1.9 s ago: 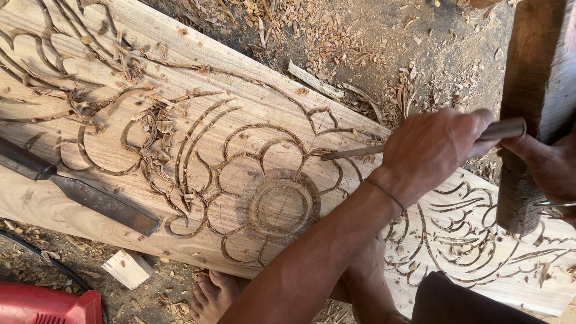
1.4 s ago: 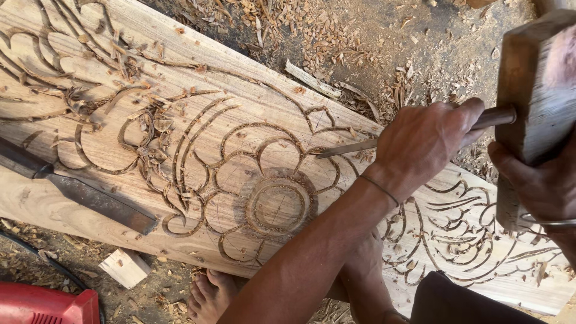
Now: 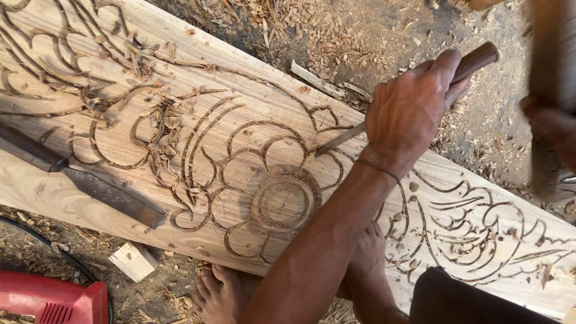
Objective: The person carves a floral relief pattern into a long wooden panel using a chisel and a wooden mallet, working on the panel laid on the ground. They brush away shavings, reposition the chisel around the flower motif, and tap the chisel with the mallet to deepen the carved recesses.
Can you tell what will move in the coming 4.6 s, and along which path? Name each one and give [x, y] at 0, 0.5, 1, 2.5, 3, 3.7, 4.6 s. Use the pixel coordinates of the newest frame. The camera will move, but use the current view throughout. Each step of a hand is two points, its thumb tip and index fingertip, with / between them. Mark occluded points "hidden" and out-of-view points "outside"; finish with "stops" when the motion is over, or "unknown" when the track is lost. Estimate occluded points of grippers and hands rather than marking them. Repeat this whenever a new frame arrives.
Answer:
narrow chisel with brown wooden handle: [408, 103] [398, 92] [396, 98] [417, 122] [410, 110] [392, 90] [398, 109]
wooden block mallet: [553, 81] [547, 54] [546, 53] [542, 98] [542, 85] [524, 48] [562, 82]
left hand: [470, 74]/[452, 61] [459, 57]/[439, 39] [457, 67]/[440, 57] [480, 107]/[466, 91] [468, 84]/[454, 78] [448, 63]/[431, 47] [456, 97]/[443, 71]
right hand: [517, 111]/[527, 111] [514, 108]/[519, 107] [517, 112]/[520, 113] [509, 134]/[520, 129] [505, 126]/[521, 112] [505, 114]/[527, 92] [491, 130]/[521, 93]

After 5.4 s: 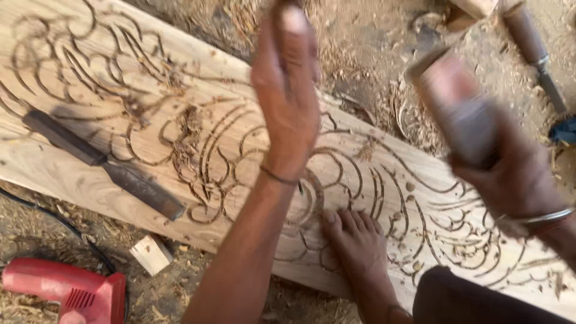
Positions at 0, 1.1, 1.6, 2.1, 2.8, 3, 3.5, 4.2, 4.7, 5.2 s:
narrow chisel with brown wooden handle: [288, 18] [341, 97] [324, 105] [305, 87] [331, 94] [319, 87] [338, 77] [312, 75] [310, 87] [290, 78]
wooden block mallet: [466, 121] [553, 86] [406, 69] [439, 68] [423, 66] [445, 59] [538, 72] [475, 66] [474, 64] [466, 85]
left hand: [300, 39]/[296, 1] [359, 97]/[352, 69] [350, 94]/[337, 114] [324, 82]/[324, 95] [355, 86]/[342, 104] [343, 66]/[332, 103] [366, 67]/[352, 96] [341, 53]/[332, 84] [330, 57]/[332, 91] [294, 37]/[296, 41]
right hand: [447, 166]/[474, 110] [338, 223]/[334, 207] [331, 231]/[326, 215] [332, 228]/[329, 213] [335, 231]/[329, 212] [334, 228]/[329, 212] [334, 229]/[329, 213] [331, 226]/[329, 213] [336, 230]/[328, 214] [329, 228]/[328, 213]

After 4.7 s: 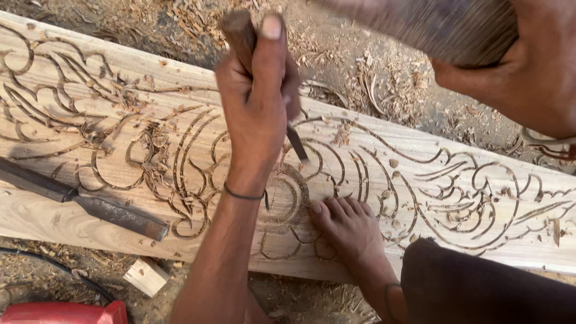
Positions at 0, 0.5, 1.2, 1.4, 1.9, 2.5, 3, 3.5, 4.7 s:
narrow chisel with brown wooden handle: [262, 83] [247, 75] [247, 77] [246, 75] [259, 64] [258, 70] [259, 74] [274, 66] [288, 63]
wooden block mallet: [436, 25] [431, 49] [184, 29] [153, 38] [182, 29] hidden hidden [191, 15] hidden
left hand: [273, 48]/[287, 82] [240, 31]/[246, 35] [234, 33]/[238, 41] [235, 39]/[228, 30] [256, 34]/[261, 36] [250, 31]/[256, 38] [240, 29]/[249, 42] [276, 25]/[275, 22] [297, 24]/[301, 28]
right hand: [329, 217]/[318, 203] [320, 218]/[316, 203] [324, 227]/[314, 215] [322, 229]/[315, 216] [320, 228]/[316, 216] [321, 231]/[314, 217] [323, 232]/[310, 216] [321, 229]/[312, 214] [319, 224]/[315, 211]

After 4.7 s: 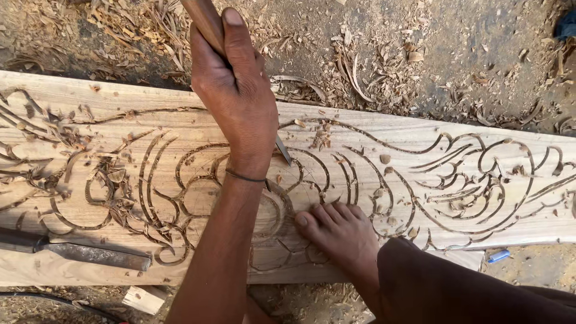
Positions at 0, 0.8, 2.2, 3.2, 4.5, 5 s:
narrow chisel with brown wooden handle: [237, 74] [258, 67] [304, 65] [333, 68] [334, 69] [300, 73]
left hand: [235, 26]/[247, 23] [263, 21]/[271, 18] [328, 14]/[333, 20] [368, 31]/[366, 43] [365, 44]/[368, 38] [329, 13]/[334, 36]

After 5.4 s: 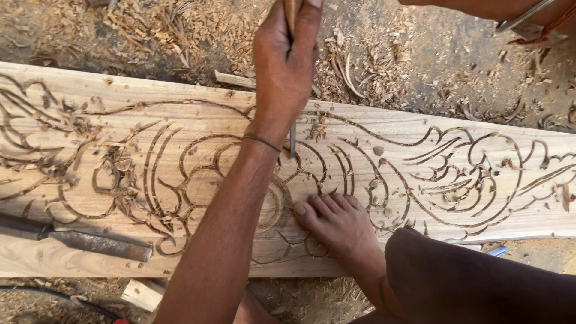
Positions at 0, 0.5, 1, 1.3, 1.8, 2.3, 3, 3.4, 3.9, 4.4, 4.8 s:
narrow chisel with brown wooden handle: [293, 65] [301, 68] [323, 68] [318, 65] [322, 66] [310, 66] [327, 91] [274, 81] [289, 96] [327, 155] [322, 154]
wooden block mallet: hidden hidden hidden hidden [397, 8] [484, 1] [558, 60] [508, 13] [460, 16] [386, 62] [508, 26]
left hand: [309, 7]/[320, 25] [320, 4]/[331, 28] [355, 21]/[360, 37] [353, 17]/[350, 46] [352, 47]/[339, 82] [330, 53]/[327, 81] [357, 79]/[337, 114] [304, 76]/[300, 111] [307, 92]/[307, 118] [358, 135]/[356, 131] [348, 150]/[338, 152]

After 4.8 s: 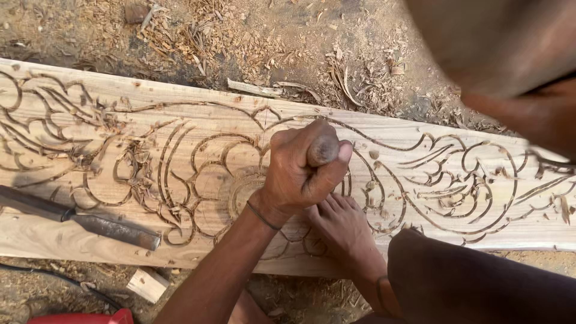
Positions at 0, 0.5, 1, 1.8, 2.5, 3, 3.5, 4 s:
narrow chisel with brown wooden handle: [321, 153] [261, 123] [271, 128] [273, 138] [265, 131] [259, 127] [244, 121] [228, 115]
wooden block mallet: [491, 43] [383, 46] [372, 58] [366, 58] [356, 90] [363, 57] [346, 105] [398, 105]
left hand: [345, 149]/[336, 152] [267, 99]/[280, 120] [290, 116]/[289, 144] [302, 124]/[289, 156] [309, 152]/[313, 138] [275, 107]/[284, 134] [313, 163]/[317, 152] [208, 85]/[240, 105]
right hand: [318, 219]/[309, 198] [319, 215]/[307, 197] [319, 212]/[307, 197] [319, 212]/[308, 198] [320, 213]/[311, 197] [320, 213]/[307, 196] [411, 90]/[390, 35] [405, 144]/[406, 71]

